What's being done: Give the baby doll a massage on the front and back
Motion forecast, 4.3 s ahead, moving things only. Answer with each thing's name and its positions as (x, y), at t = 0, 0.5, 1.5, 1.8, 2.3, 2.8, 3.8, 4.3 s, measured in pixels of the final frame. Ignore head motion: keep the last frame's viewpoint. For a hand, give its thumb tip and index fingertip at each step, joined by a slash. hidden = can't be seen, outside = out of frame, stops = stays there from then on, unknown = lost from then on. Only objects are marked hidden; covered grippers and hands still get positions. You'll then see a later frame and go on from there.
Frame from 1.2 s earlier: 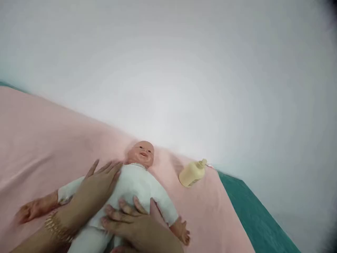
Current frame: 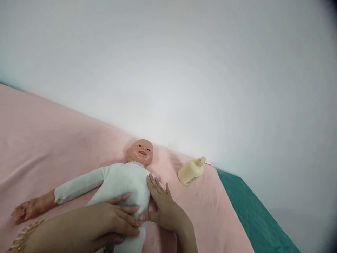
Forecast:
right hand: (136, 215)/(148, 178) (134, 218)/(148, 177) (98, 245)/(97, 206) (118, 210)/(124, 179) (135, 209)/(148, 175) (136, 220)/(149, 176) (123, 227)/(130, 186) (103, 244)/(105, 199)

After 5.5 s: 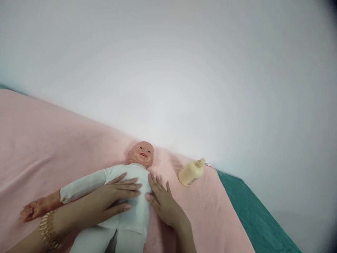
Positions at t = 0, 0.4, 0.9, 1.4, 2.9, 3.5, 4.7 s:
left hand: (130, 210)/(144, 196) (126, 185)/(135, 171) (111, 175)/(119, 170) (112, 173)/(118, 166) (48, 184)/(48, 184) (75, 148)/(74, 143) (108, 191)/(114, 189)
right hand: (146, 194)/(148, 176) (146, 194)/(148, 176) (109, 252)/(109, 205) (123, 202)/(135, 176) (179, 230)/(180, 227) (188, 199)/(188, 191) (150, 214)/(142, 192)

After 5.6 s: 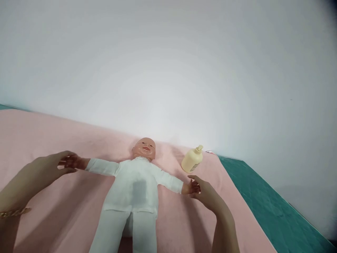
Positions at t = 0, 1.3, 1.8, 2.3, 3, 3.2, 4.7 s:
left hand: (74, 161)/(75, 159) (119, 182)/(128, 176) unknown
right hand: (194, 195)/(187, 178) (160, 195)/(152, 177) (196, 198)/(190, 188) (194, 193)/(189, 183) (145, 198)/(141, 180) (144, 199)/(140, 180) (190, 188)/(189, 179)

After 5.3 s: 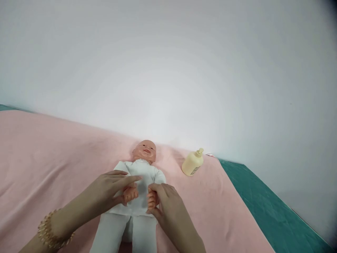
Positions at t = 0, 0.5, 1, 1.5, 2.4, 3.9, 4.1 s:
right hand: (155, 205)/(147, 195) (146, 201)/(140, 193) (191, 195)/(185, 181) (194, 198)/(187, 183) (144, 199)/(141, 183) (190, 188)/(189, 180) (183, 180)/(184, 168)

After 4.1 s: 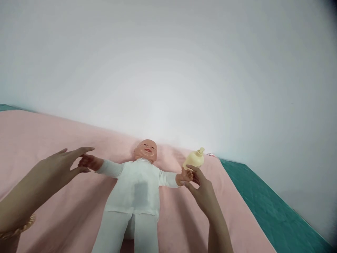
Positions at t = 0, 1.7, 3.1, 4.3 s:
right hand: (184, 179)/(185, 168) (193, 199)/(192, 194) (147, 198)/(142, 186) (194, 192)/(192, 185)

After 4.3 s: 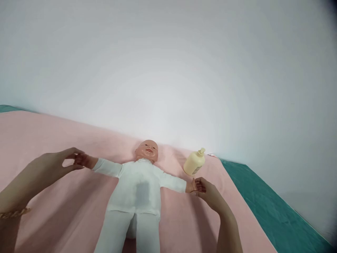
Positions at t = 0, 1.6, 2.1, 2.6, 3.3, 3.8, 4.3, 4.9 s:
right hand: (194, 192)/(193, 186) (162, 156)/(161, 152) (178, 182)/(180, 166) (166, 234)/(170, 213) (187, 166)/(182, 161) unknown

